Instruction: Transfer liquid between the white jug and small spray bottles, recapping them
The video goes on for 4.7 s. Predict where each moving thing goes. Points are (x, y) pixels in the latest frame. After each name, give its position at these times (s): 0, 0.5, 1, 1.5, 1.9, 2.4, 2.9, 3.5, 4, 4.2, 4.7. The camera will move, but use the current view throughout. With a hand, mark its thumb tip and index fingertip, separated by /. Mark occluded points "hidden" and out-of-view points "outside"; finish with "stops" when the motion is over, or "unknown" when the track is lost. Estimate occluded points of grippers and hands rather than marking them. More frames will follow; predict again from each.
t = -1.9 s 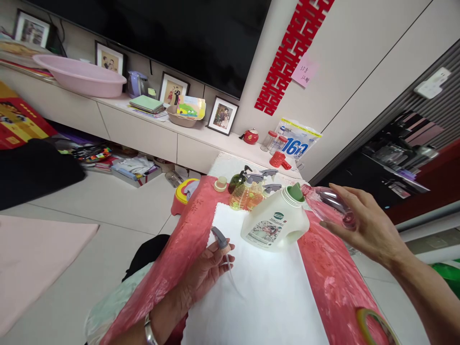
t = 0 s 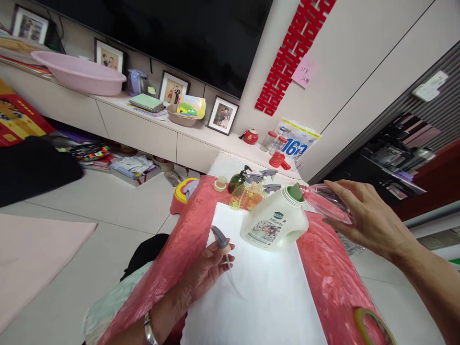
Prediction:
clear pink bottle: (328, 202) (328, 202) (328, 201) (328, 201) (327, 201) (327, 200) (326, 198) (326, 196) (325, 193) (325, 191) (324, 188)
right hand: (326, 214)/(325, 182) (326, 213)/(325, 183) (325, 212)/(323, 183) (326, 210)/(324, 183) (327, 209)/(324, 183) (327, 208)/(323, 183) (328, 205)/(322, 182) (332, 200)/(323, 180) (335, 198)/(321, 180) (336, 195)/(319, 178) (340, 191)/(317, 176)

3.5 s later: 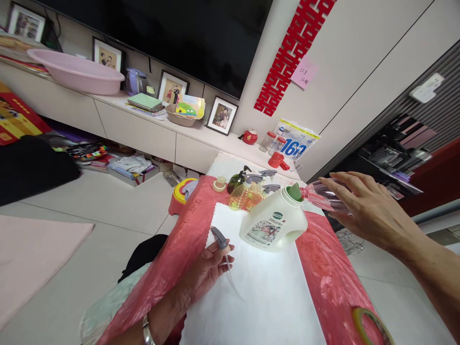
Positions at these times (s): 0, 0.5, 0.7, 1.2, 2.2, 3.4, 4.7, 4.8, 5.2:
clear pink bottle: (325, 196) (324, 194) (324, 192) (323, 188) (280, 307) (251, 315) (248, 329) (245, 315) (243, 318)
grey spray head with tube: (220, 240) (220, 240) (220, 240) (220, 240) (204, 229) (231, 263) (231, 263) (225, 257) (227, 255)
left hand: (224, 251)/(228, 242) (224, 250)/(227, 242) (225, 251)/(228, 243) (224, 251)/(228, 242) (211, 234)/(211, 231) (240, 281)/(241, 266) (236, 281)/(240, 268) (231, 273)/(235, 260) (233, 268)/(237, 259)
right hand: (331, 201)/(322, 181) (334, 199)/(320, 181) (335, 195)/(319, 179) (339, 192)/(317, 177) (280, 317)/(284, 281) (242, 337)/(265, 289) (276, 313)/(248, 293) (265, 332)/(264, 289) outside/(266, 305)

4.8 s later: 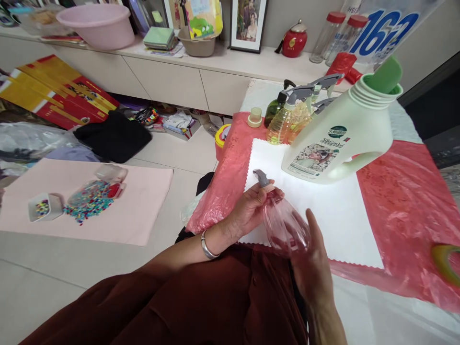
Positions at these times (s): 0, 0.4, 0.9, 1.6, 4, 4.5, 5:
clear pink bottle: (286, 225) (284, 227) (285, 223) (280, 211) (274, 146) stops
grey spray head with tube: (262, 179) (264, 177) (260, 176) (257, 166) (281, 124) stops
white jug with green spout: (339, 135) (339, 135) (339, 135) (339, 135) hidden (395, 172) (389, 174)
left hand: (269, 191)/(274, 184) (271, 187)/(276, 182) (267, 187)/(271, 180) (265, 179)/(268, 170) (286, 153)/(270, 131) (275, 175)/(260, 150) (262, 192)/(254, 170)
right hand: (307, 239)/(308, 211) (287, 254)/(308, 222) (318, 235)/(291, 213) (295, 236)/(301, 210) unknown

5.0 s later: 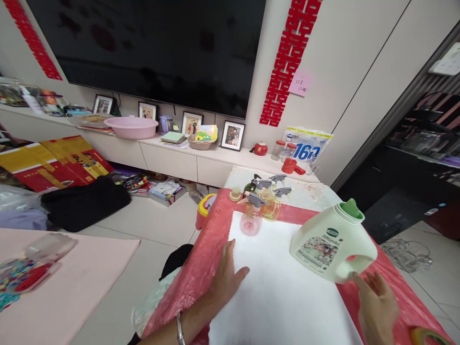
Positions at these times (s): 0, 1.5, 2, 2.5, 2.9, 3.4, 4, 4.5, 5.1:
grey spray head with tube: (255, 201) (256, 208) (262, 210) (268, 210) (262, 202) stops
left hand: (242, 268)/(234, 241) (249, 247)/(244, 217) (263, 242)/(256, 218) unknown
right hand: (352, 270)/(365, 268) (255, 246)/(264, 223) (260, 243)/(260, 241) (255, 235)/(263, 222) (251, 230)/(261, 219) (257, 235)/(267, 224) (262, 273)/(261, 266) (260, 275)/(258, 273) (264, 271)/(265, 299)

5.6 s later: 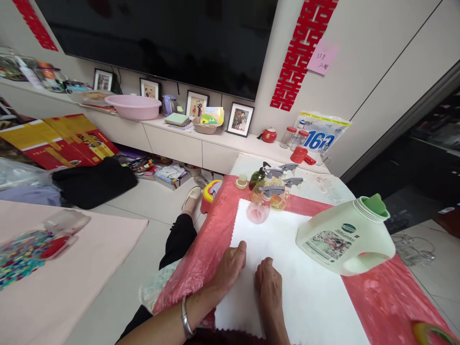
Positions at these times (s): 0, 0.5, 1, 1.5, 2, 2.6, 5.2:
clear pink bottle: (259, 209) (259, 209) (259, 209) (259, 209) (259, 209) (261, 225) hidden
grey spray head with tube: (272, 192) (272, 192) (272, 192) (272, 192) (272, 192) (275, 209) (273, 222)
left hand: (244, 240)/(238, 266) (245, 241)/(238, 269) (245, 241)/(239, 270) (245, 241)/(238, 271) (268, 222)/(252, 193) (271, 239)/(260, 211) unknown

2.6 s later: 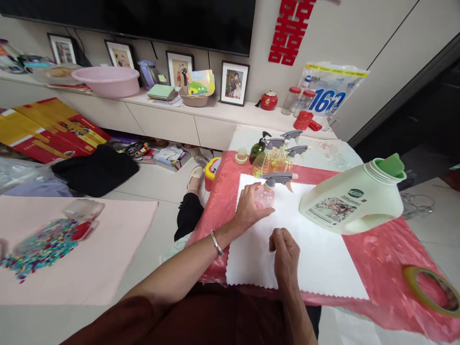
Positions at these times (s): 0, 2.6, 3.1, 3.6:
clear pink bottle: (264, 197) hidden hidden (263, 213)
grey spray head with tube: (277, 180) (275, 193) (275, 191) (285, 187)
right hand: (276, 227)/(272, 244) (266, 205)/(269, 199) (266, 205)/(269, 199) (278, 200)/(280, 192)

